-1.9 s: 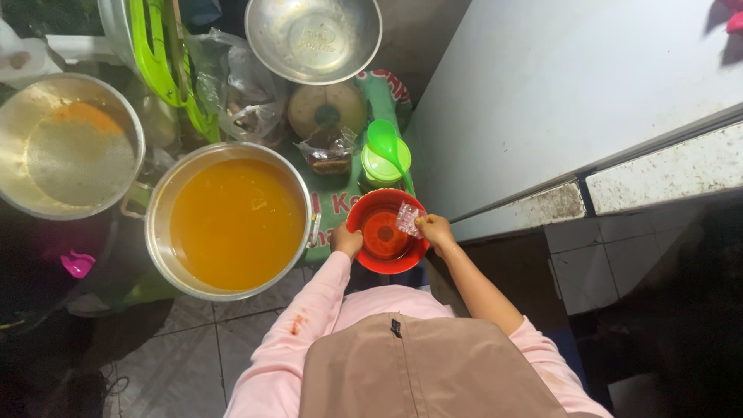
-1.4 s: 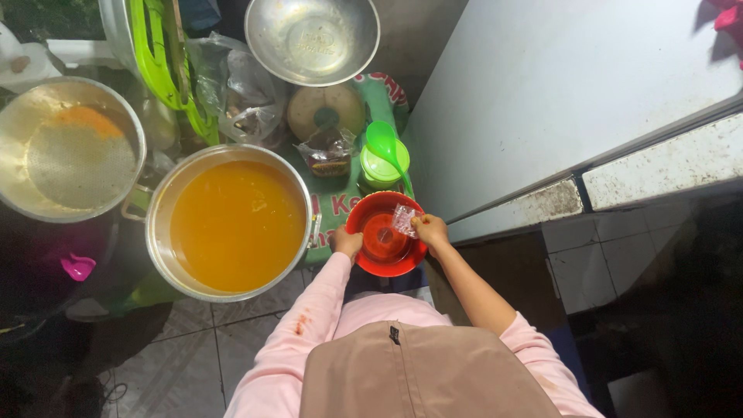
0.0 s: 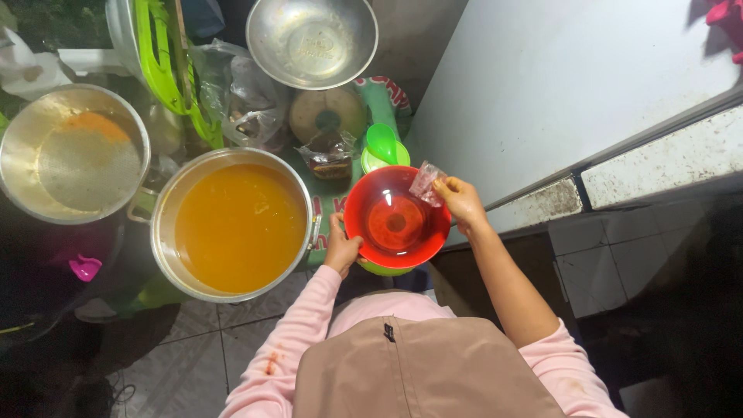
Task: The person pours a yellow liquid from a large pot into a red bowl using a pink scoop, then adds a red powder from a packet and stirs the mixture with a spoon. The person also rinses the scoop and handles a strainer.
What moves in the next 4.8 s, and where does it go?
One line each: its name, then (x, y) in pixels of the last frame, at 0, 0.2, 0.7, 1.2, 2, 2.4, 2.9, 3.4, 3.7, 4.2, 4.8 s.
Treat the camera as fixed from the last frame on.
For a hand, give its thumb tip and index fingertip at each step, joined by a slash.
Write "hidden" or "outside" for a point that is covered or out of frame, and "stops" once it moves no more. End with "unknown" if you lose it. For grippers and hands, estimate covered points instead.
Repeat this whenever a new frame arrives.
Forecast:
red plastic bowl: (397, 217) (386, 210) (365, 197) (361, 200) (387, 235) (387, 235) (372, 229) (366, 229) stops
lime green plastic strainer bowl: (385, 267) (385, 267) (395, 256) (397, 254) (338, 216) (338, 216) hidden hidden hidden hidden hidden
left hand: (361, 237)/(348, 219) (350, 234)/(336, 215) (331, 233)/(313, 210) (326, 240)/(306, 218) (352, 264)/(337, 246) (353, 260)/(337, 245) (341, 251)/(323, 238) (334, 255)/(317, 233) (334, 257)/(318, 232) (333, 253)/(321, 229) (369, 231)/(362, 207)
right hand: (435, 182)/(431, 187) (444, 173)/(436, 176) (421, 222)/(419, 232) (415, 249)/(415, 244) (436, 210)/(422, 221) (420, 225)/(416, 221) (404, 217)/(402, 212) (397, 214)/(399, 206) (397, 215)/(400, 208) (402, 215)/(405, 210) (421, 218)/(419, 212)

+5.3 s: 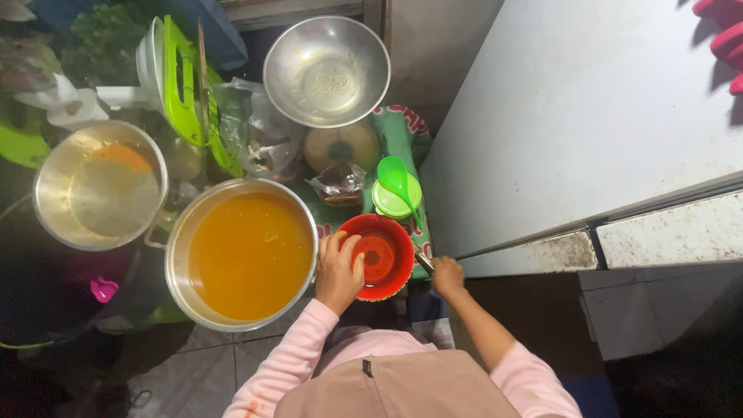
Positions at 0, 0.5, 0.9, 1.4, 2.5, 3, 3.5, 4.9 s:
steel kitchen knife: (423, 259) (408, 262) (389, 269) (382, 265) (408, 264) (374, 279) (364, 281) (368, 276)
left hand: (362, 257)/(358, 241) (356, 262)/(355, 249) (361, 276)/(360, 259) (378, 290)/(372, 279) (377, 267)/(377, 264) (376, 267)/(383, 268) (364, 274)/(371, 277) (373, 272)/(380, 268)
right hand: (434, 268)/(431, 258) (436, 297)/(436, 286) (405, 285)/(408, 277) (397, 275)/(397, 268) (381, 269)/(380, 261) (378, 274)/(377, 275) (369, 261)/(364, 265) (371, 282)/(367, 282)

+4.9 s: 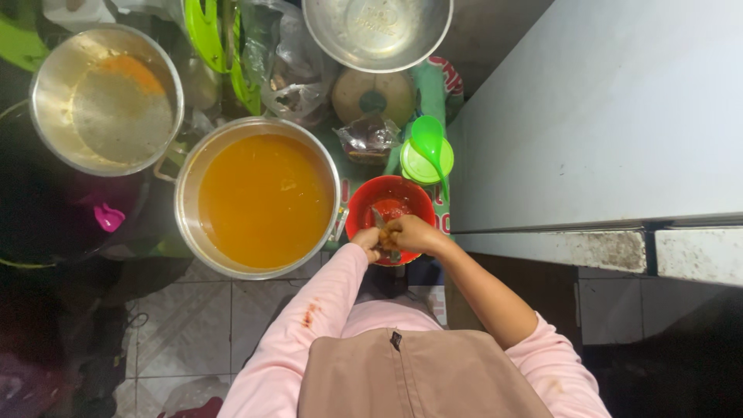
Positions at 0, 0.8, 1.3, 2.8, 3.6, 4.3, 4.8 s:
steel kitchen knife: (382, 232) (386, 229) (380, 234) (376, 235) (375, 247) (368, 240) (372, 234)
left hand: (388, 229)/(396, 226) (395, 226)/(399, 230) (381, 245)/(386, 241) (379, 229)/(382, 221) (378, 248)/(380, 243) (375, 251)/(373, 241) (376, 248)/(374, 238)
right hand: (390, 240)/(385, 239) (400, 251)/(405, 246) (389, 222)/(389, 227) (383, 224)/(376, 224) (385, 223)/(378, 225) (410, 228)/(406, 197) (408, 228)/(410, 196)

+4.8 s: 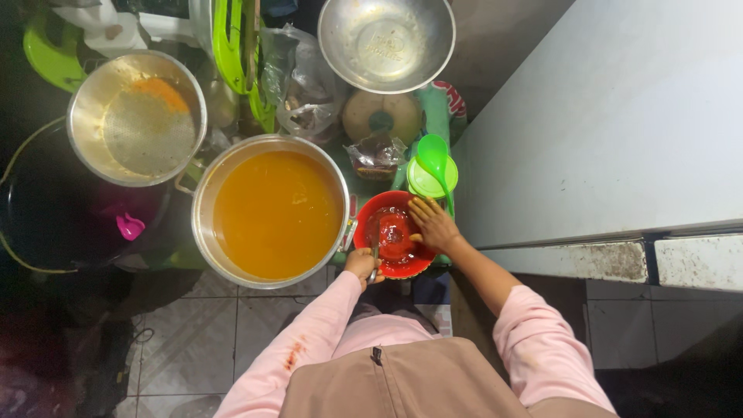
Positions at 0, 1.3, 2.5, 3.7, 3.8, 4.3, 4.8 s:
steel kitchen knife: (375, 247) (376, 229) (368, 245) (373, 242) stops
left hand: (379, 261)/(376, 251) (371, 254)/(368, 235) (363, 269)/(361, 257) (374, 264)/(369, 249) (374, 266)/(373, 251) (380, 245)/(386, 247) (377, 231)/(383, 238)
right hand: (410, 240)/(411, 209) (392, 270)/(394, 266) (401, 231)/(402, 223) (400, 271)/(400, 264) (403, 249)/(409, 245) (380, 235)/(376, 241) (405, 235)/(406, 233)

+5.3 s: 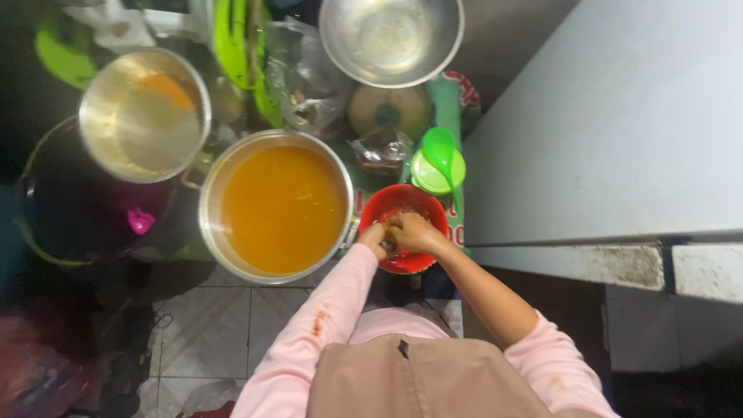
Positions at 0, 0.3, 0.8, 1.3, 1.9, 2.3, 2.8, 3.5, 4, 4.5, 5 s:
steel kitchen knife: (390, 242) (396, 234) (383, 249) (393, 242) (407, 233) (418, 238) (439, 239) (416, 236) (416, 240) (409, 240) (418, 248)
left hand: (394, 225)/(400, 221) (403, 222)/(408, 215) (386, 238)/(384, 234) (399, 225)/(404, 221) (403, 247)/(404, 229) (422, 231)/(424, 226) (410, 225)/(408, 222) (410, 241)/(408, 217) (405, 245)/(405, 226) (413, 244)/(411, 226) (410, 243)/(409, 218)
right hand: (391, 229)/(388, 230) (398, 227)/(400, 219) (389, 222)/(386, 231) (399, 233)/(396, 227) (419, 240)/(418, 229) (426, 231)/(436, 227) (463, 233)/(466, 230) (431, 247)/(425, 235) (429, 248)/(423, 236) (429, 246)/(427, 235) (434, 247)/(432, 235)

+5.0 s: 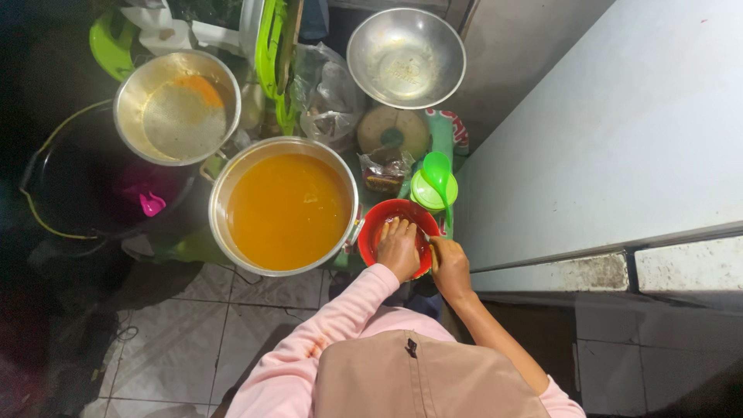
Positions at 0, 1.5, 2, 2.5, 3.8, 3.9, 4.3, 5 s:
steel kitchen knife: (426, 237) (414, 50) (410, 56) (405, 65) stops
metal basin with orange residue: (176, 108) (176, 108) (176, 108) (184, 80) (313, 123) (335, 140) (372, 177) (396, 206)
left hand: (411, 247)/(412, 224) (396, 82)/(388, 48) (394, 84)/(384, 51) (296, 83)/(291, 73) (271, 140)/(264, 124) (297, 147)/(288, 122) (347, 170)/(341, 133) (386, 185)/(387, 160)
right hand: (435, 247)/(434, 235) (422, 70)/(427, 61) (416, 70)/(426, 60) (343, 69)/(346, 60) (391, 166)/(384, 164) (415, 185)/(410, 188) (413, 217)/(409, 220) (400, 184)/(396, 173)

